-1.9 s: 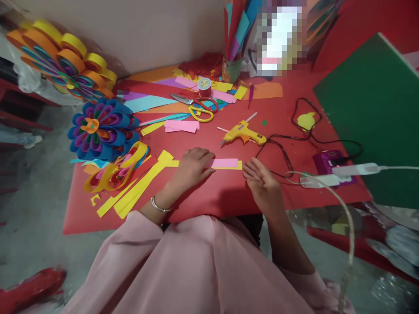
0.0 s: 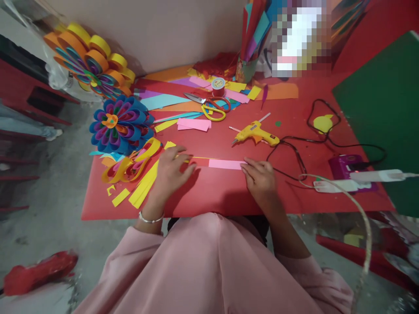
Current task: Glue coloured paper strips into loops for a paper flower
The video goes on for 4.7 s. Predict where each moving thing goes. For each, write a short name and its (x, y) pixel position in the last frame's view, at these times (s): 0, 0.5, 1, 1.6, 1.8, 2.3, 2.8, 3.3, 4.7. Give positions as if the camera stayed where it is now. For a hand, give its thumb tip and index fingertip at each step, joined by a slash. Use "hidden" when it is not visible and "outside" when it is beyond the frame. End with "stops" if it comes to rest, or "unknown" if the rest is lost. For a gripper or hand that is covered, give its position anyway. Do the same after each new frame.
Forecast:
pink paper strip: (228, 164) (227, 164) (228, 164) (227, 165) (219, 157) (199, 140) (196, 138) stops
long yellow paper strip: (198, 159) (178, 158) (178, 158) (178, 158) (178, 158) (178, 158) (181, 159) stops
red paper strip: (203, 162) hidden hidden hidden (221, 157) (221, 157) (226, 158) (227, 156) (229, 158)
left hand: (193, 164)/(190, 162) (213, 164)/(210, 158) (212, 165)/(210, 158) (212, 164)/(210, 161) (212, 162)/(209, 164) (183, 139)/(180, 138) (229, 168)/(224, 160) (223, 164)/(223, 158) (226, 165)/(225, 160)
right hand: (245, 169)/(238, 165) (244, 167)/(243, 158) (246, 167)/(245, 157) (245, 167)/(246, 157) (246, 167)/(248, 158) (255, 156)/(252, 148) (247, 152)/(247, 142) (240, 176)/(239, 168) (248, 168)/(247, 157)

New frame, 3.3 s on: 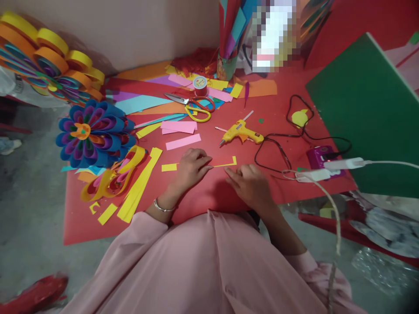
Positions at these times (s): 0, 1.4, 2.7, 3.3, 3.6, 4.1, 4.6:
red paper strip: (216, 161) (219, 164) (201, 165) (204, 164) (221, 163) (228, 159) (227, 159)
left hand: (213, 166)/(212, 160) (215, 167)/(215, 162) (187, 172)/(183, 162) (187, 169)/(185, 163) (216, 167)/(217, 169) (224, 161)/(226, 161) (227, 165)/(228, 159)
right hand: (230, 176)/(228, 168) (237, 168)/(235, 156) (235, 169)/(232, 162) (236, 169)/(231, 163) (236, 169)/(231, 163) (242, 167)/(245, 154) (245, 169)/(252, 153)

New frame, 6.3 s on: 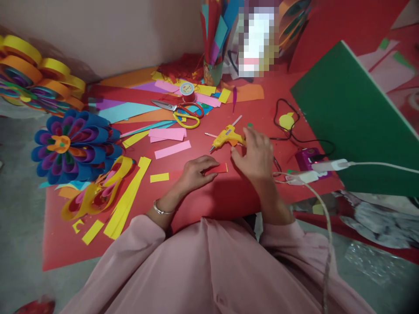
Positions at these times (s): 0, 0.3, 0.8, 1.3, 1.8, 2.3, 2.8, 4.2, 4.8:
yellow hot glue gun: (228, 137) (228, 134) (251, 150) (242, 155) (242, 155) (243, 150) (248, 145) (239, 135) (239, 135)
right hand: (234, 150)/(240, 135) (230, 143)/(239, 138) (256, 158)/(261, 146) (254, 162)/(252, 150) (254, 161)/(251, 150) (253, 157)/(251, 145) (254, 155)/(259, 139) (226, 179)/(224, 165) (224, 179)/(223, 163)

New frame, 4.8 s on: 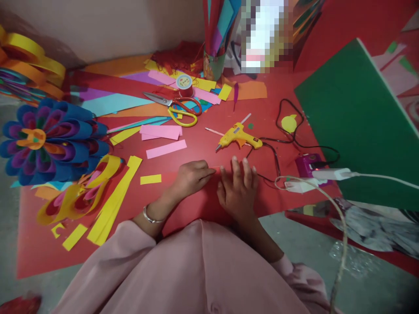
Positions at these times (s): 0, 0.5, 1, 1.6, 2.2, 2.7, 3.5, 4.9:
red paper strip: (217, 173) (217, 172) (171, 178) stops
right hand: (220, 183)/(220, 166) (223, 184)/(224, 164) (220, 187)/(221, 165) (219, 185)/(220, 165) (221, 187)/(223, 166) (222, 187)/(220, 171) (221, 186)/(220, 173) (212, 186)/(222, 163)

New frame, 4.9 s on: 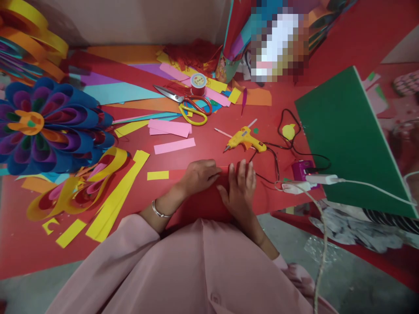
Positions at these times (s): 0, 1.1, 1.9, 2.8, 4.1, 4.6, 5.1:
red paper strip: (178, 174) (176, 175) (178, 174) (175, 174) (193, 174) stops
left hand: (219, 173)/(220, 175) (218, 173)/(218, 175) (217, 173)/(216, 176) (208, 173)/(208, 175) (165, 183)/(161, 179) (174, 152)/(172, 149) (178, 135)/(181, 135)
right hand: (218, 184)/(230, 163) (220, 185)/(228, 165) (219, 185)/(228, 164) (218, 184)/(225, 166) (217, 183)/(224, 165) (222, 184)/(224, 170) (220, 185)/(221, 172)

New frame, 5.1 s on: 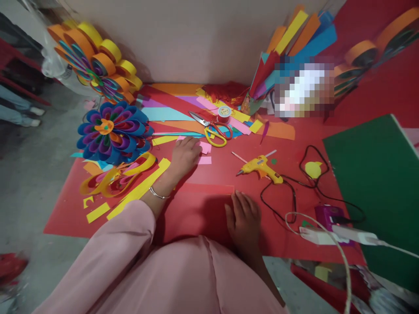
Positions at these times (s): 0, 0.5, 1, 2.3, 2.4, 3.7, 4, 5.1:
yellow hot glue gun: (261, 167) (261, 167) (261, 167) (268, 165) (265, 167) (260, 177) stops
long yellow paper strip: (172, 187) (172, 187) (172, 187) (166, 198) (166, 197) (170, 177) stops
red paper strip: (207, 188) (207, 188) (207, 188) (224, 180) (224, 180) (224, 185) (229, 186) (186, 179)
pink paper strip: hidden hidden (223, 177) (214, 185) (214, 185) (214, 192) (218, 188) (220, 180)
left hand: (198, 152)/(201, 152) (198, 152)/(204, 150) (213, 178)/(222, 173) (214, 186)/(221, 182) (213, 185)/(221, 181) (215, 195)/(221, 184) (216, 192)/(223, 181) (224, 185)/(224, 176)
right hand: (228, 206)/(231, 194) (228, 207)/(231, 194) (228, 206)/(230, 196) (264, 172)/(274, 170) (262, 174)/(273, 172) (261, 183)/(270, 182) stops

